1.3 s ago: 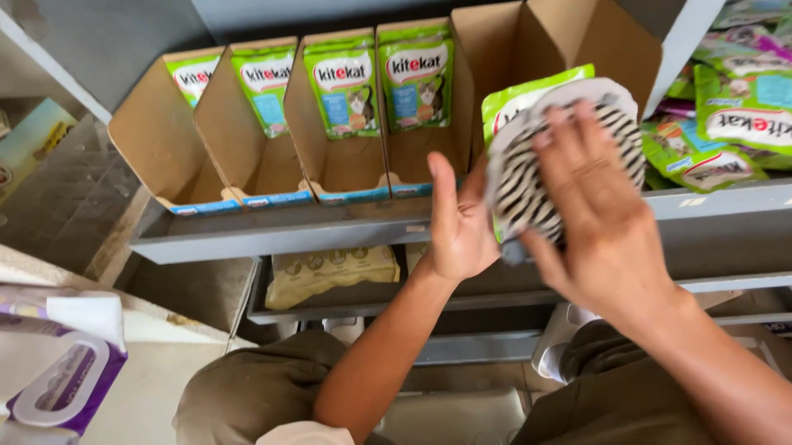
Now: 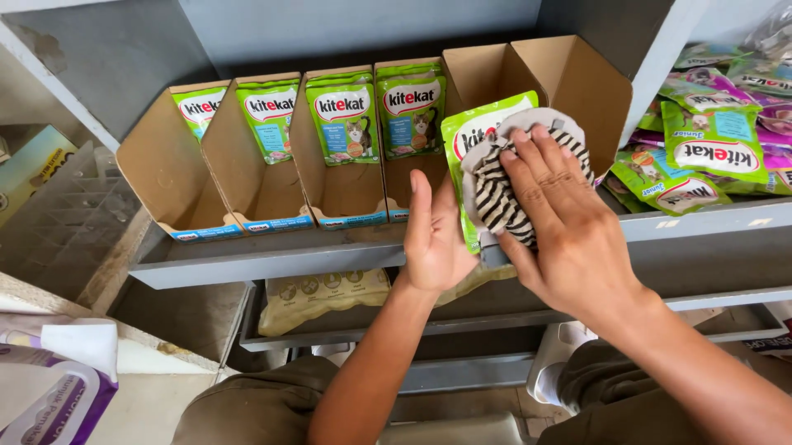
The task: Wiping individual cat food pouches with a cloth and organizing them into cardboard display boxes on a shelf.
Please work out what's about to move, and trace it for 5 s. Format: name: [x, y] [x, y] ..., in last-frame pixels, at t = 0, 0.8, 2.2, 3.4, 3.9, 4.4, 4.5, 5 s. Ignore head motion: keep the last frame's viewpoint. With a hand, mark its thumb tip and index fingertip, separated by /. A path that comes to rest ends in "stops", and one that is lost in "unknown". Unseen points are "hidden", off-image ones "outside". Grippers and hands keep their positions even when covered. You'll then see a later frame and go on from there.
green Kitekat Junior pouch: [497, 167] [513, 182] [478, 132] [461, 133] [449, 136] [469, 148] [469, 145] [473, 156]
black and white striped cloth: [526, 183] [523, 179] [498, 213] [499, 223] [567, 162] [516, 177] [515, 173] [504, 180]
left hand: [419, 176]/[493, 140] [419, 178]/[515, 164] [432, 140]/[473, 113] [414, 145]/[446, 101] [404, 139]/[435, 85] [427, 145]/[474, 104] [426, 144]/[476, 110] [435, 149]/[472, 95]
right hand: [498, 233]/[507, 151] [502, 240]/[498, 154] [473, 275]/[457, 204] [487, 278]/[476, 203] [551, 218]/[556, 145] [515, 226]/[516, 147] [511, 227]/[517, 144] [503, 228]/[507, 144]

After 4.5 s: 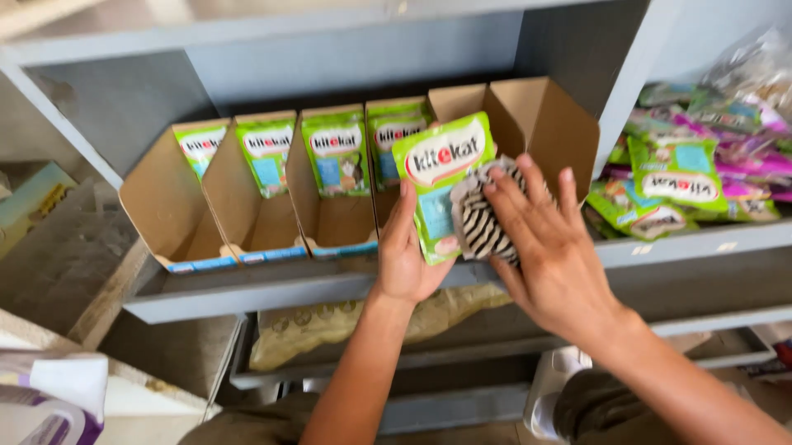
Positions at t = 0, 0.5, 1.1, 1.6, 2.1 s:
green Kitekat Junior pouch: [448, 185] [452, 195] [461, 202] [467, 200] [456, 190]
black and white striped cloth: [491, 210] [481, 217] [472, 199] [462, 209] [457, 238]
left hand: [408, 185]/[453, 154] [416, 190]/[449, 141] [395, 202]/[462, 173] [392, 209]/[451, 182] [372, 200]/[459, 168]
right hand: [491, 260]/[491, 185] [483, 262]/[481, 185] [461, 259]/[444, 181] [449, 274]/[429, 202] [433, 301]/[423, 227]

